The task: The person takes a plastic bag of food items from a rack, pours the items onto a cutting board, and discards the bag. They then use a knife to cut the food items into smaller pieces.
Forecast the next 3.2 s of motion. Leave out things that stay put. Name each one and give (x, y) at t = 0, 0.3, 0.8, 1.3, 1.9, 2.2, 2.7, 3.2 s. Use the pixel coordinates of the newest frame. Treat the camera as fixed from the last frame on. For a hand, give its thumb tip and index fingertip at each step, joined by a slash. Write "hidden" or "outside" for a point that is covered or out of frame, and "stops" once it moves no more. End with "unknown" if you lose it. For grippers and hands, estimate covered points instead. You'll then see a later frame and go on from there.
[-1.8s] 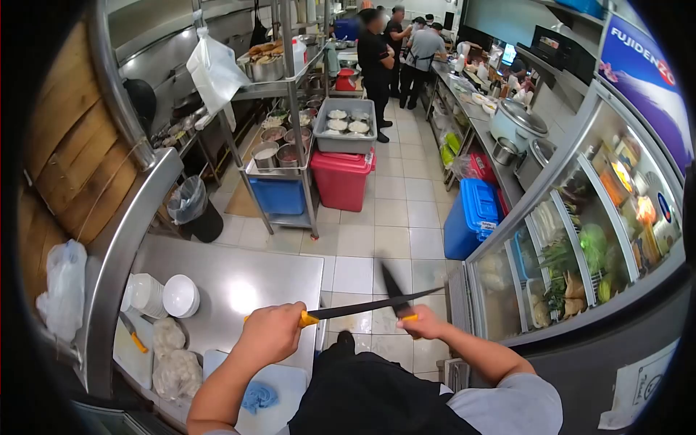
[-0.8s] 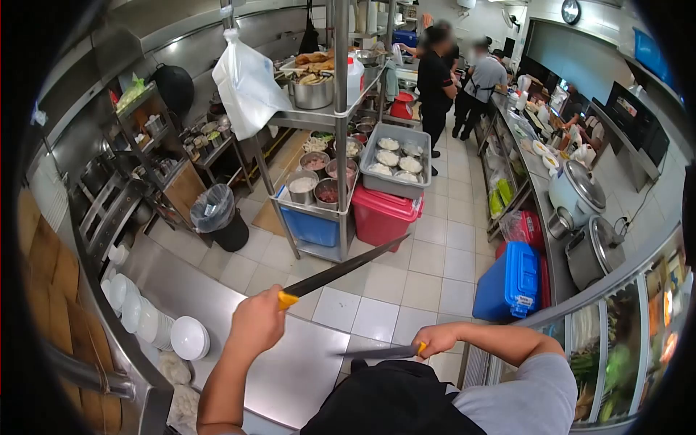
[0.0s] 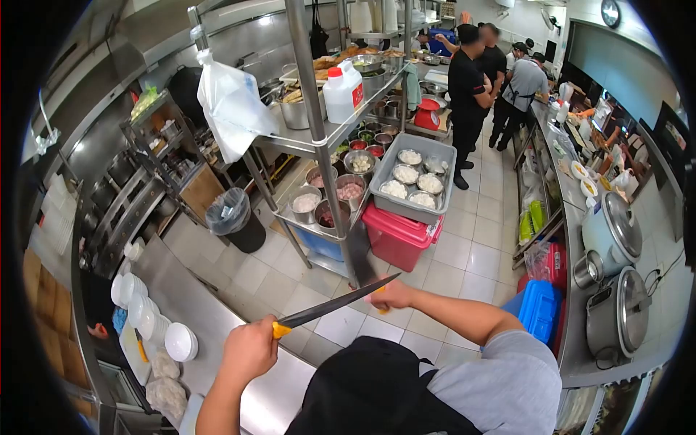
yellow-handled knife with narrow dark blade: (329, 306) (274, 279) (278, 330) (215, 334) (213, 401) (208, 397) stops
yellow-handled chef's knife with wide blade: (370, 283) (343, 318) (282, 311) (270, 327) (257, 350) (228, 381) (207, 399) (207, 399)
left hand: (274, 337)/(269, 326) (242, 322)/(235, 309) (243, 364)/(241, 353) (215, 376)/(209, 364) (236, 411)/(239, 416) (236, 411)/(233, 417) (238, 407)/(236, 411) (236, 376)/(230, 373)
right hand: (365, 301)/(377, 304) (375, 320)/(378, 317) (337, 316)/(344, 318) (319, 316)/(325, 313) (307, 349)/(311, 341) (264, 381)/(262, 378) (209, 189)/(210, 168) (232, 188)/(228, 187)

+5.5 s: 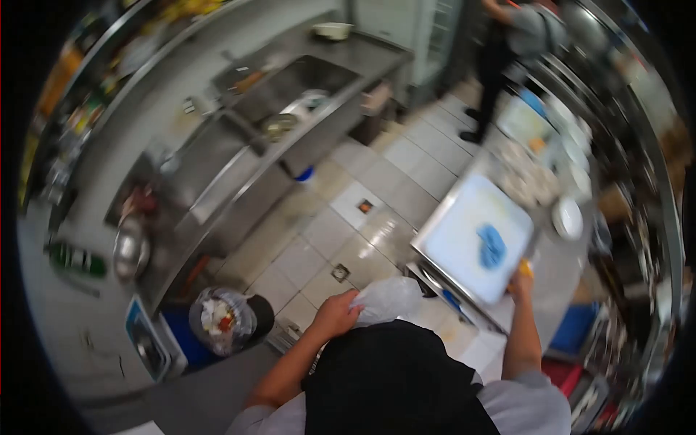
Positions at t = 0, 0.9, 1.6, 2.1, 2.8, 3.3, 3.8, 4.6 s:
yellow-handled knife with narrow dark blade: (525, 268) (350, 88) (225, 54) (215, 57) (202, 62) hidden hidden hidden
empty clear plastic bag: (387, 299) (330, 164) (255, 132) (244, 130) (257, 103) (333, 159) (388, 293) (443, 295)
left hand: (361, 304)/(358, 294) (307, 178)/(305, 172) (247, 148)/(245, 145) (235, 145)/(236, 146) (251, 105)/(255, 105) (339, 143)/(347, 133) (370, 277)/(386, 279) (454, 249)/(462, 260)
right hand: (517, 268)/(515, 268) (382, 100)/(382, 97) (239, 45)/(240, 43) (203, 51)/(204, 47) (248, 120)/(261, 102) (364, 164)/(375, 160) (391, 323)/(402, 321) (450, 339)/(458, 334)

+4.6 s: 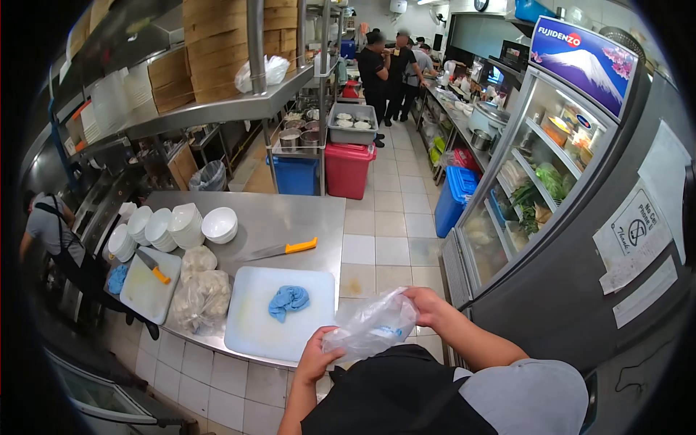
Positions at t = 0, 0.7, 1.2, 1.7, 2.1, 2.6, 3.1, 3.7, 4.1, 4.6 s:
empty clear plastic bag: (372, 324) (340, 298) (333, 272) (320, 284) (303, 267) (335, 279) (332, 286) (335, 269) (312, 283) (300, 225)
left hand: (334, 341)/(335, 328) (291, 304)/(299, 296) (297, 310)/(292, 309) (304, 314)/(288, 306) (265, 292)/(261, 287) (286, 318)/(279, 301) (284, 313)/(280, 305) (285, 305)/(282, 295) (257, 304)/(251, 294) (265, 296)/(256, 283)
right hand: (398, 294)/(388, 290) (367, 271)/(355, 268) (363, 241)/(359, 237) (342, 266)/(333, 235) (340, 233)/(330, 222) (375, 245)/(370, 240) (370, 264)/(365, 259) (371, 241)/(375, 231) (370, 266)/(353, 259) (358, 232)/(351, 216)

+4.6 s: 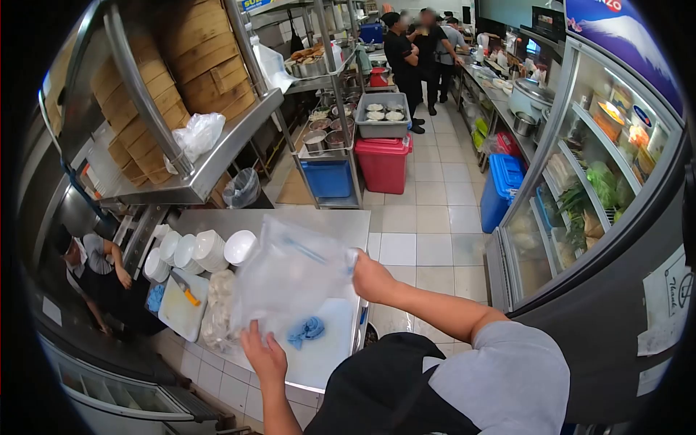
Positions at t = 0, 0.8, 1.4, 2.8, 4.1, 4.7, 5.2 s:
empty clear plastic bag: (291, 277) (325, 330) (322, 321) (318, 298) (316, 327) (291, 313) (289, 276)
left hand: (260, 347)/(252, 336) (271, 356)/(274, 339) (272, 344)/(267, 336) (287, 335)/(267, 315) (295, 362)/(272, 345) (277, 332)/(261, 310) (258, 285)/(256, 266)
right hand: (361, 277)/(350, 261) (376, 311)/(374, 308) (380, 287)/(369, 276) (375, 277)/(363, 255) (381, 427)/outside (305, 320)/(285, 305) (300, 246)/(296, 237)

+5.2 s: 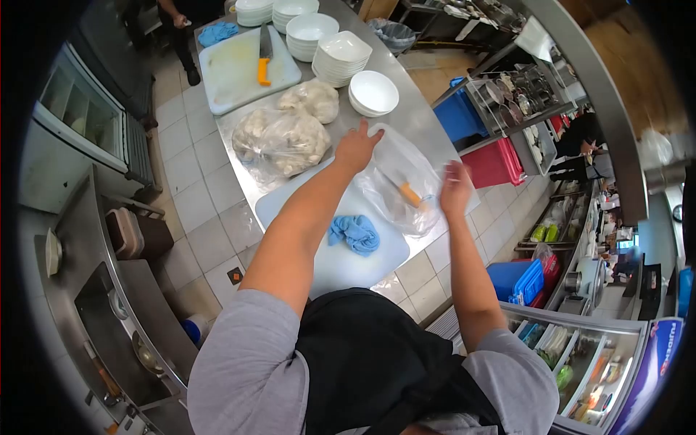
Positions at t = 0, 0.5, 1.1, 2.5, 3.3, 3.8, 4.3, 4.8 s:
yellow-handled chef's knife with wide blade: (399, 185) (404, 185) (470, 217) (367, 228) (367, 228) (367, 228) (361, 219) (403, 210)
empty clear plastic bag: (400, 181) (391, 172) (409, 171) (388, 165) (401, 177) stops
short stack of round white bowls: (373, 94) (373, 94) (373, 94) (373, 94) (389, 116) stops
left hand: (361, 149)/(380, 131) (351, 147)/(372, 127) (379, 155)/(381, 122) (389, 199)/(377, 186) (388, 197)/(378, 186) (392, 214)/(387, 197) (294, 165)/(273, 144) (283, 128)/(279, 130)
right hand: (443, 177)/(448, 166) (422, 209)/(424, 201) (456, 266)/(461, 262) (382, 106)/(382, 104) (402, 127)/(400, 124) (427, 200)/(425, 182) (384, 260)/(396, 237) (405, 255)/(409, 245)

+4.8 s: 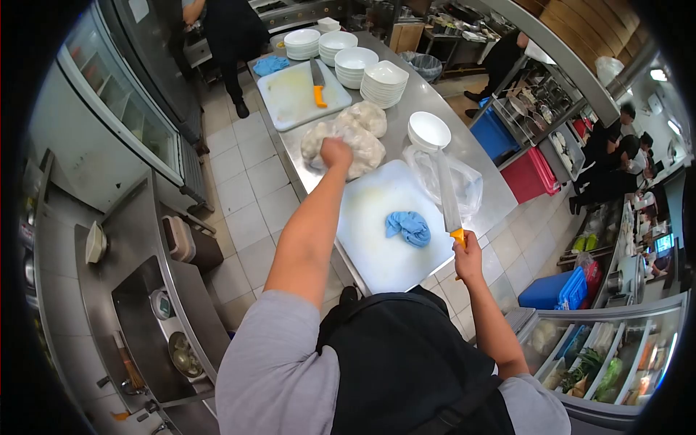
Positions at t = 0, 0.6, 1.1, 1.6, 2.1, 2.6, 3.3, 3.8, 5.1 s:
yellow-handled chef's knife with wide blade: (450, 204) (381, 165) (350, 173) (425, 206) (460, 226) (480, 253) (472, 303) (484, 265) (467, 287)
large plastic bag of pale food pieces: (346, 148) (344, 152) (342, 152) (338, 156) (356, 144) stops
crumpled blue cloth: (408, 227) (408, 227) (408, 227) (408, 227) (408, 227) (418, 232) (401, 123) stops
left hand: (344, 138)/(340, 140) (315, 175)/(316, 171) (306, 185)/(306, 182) (326, 176)/(303, 175) (334, 160)/(328, 151) (417, 242)/(422, 222) (383, 177)/(383, 175) (349, 152)/(347, 135) (323, 136)/(315, 127)
right hand: (455, 241)/(458, 233) (417, 190)/(404, 167) (397, 183)/(377, 170) (455, 238)/(448, 217) (481, 265)/(480, 245) (487, 297)/(491, 277) (460, 337)/(474, 325) (486, 311)/(494, 290) (477, 329)/(481, 309)

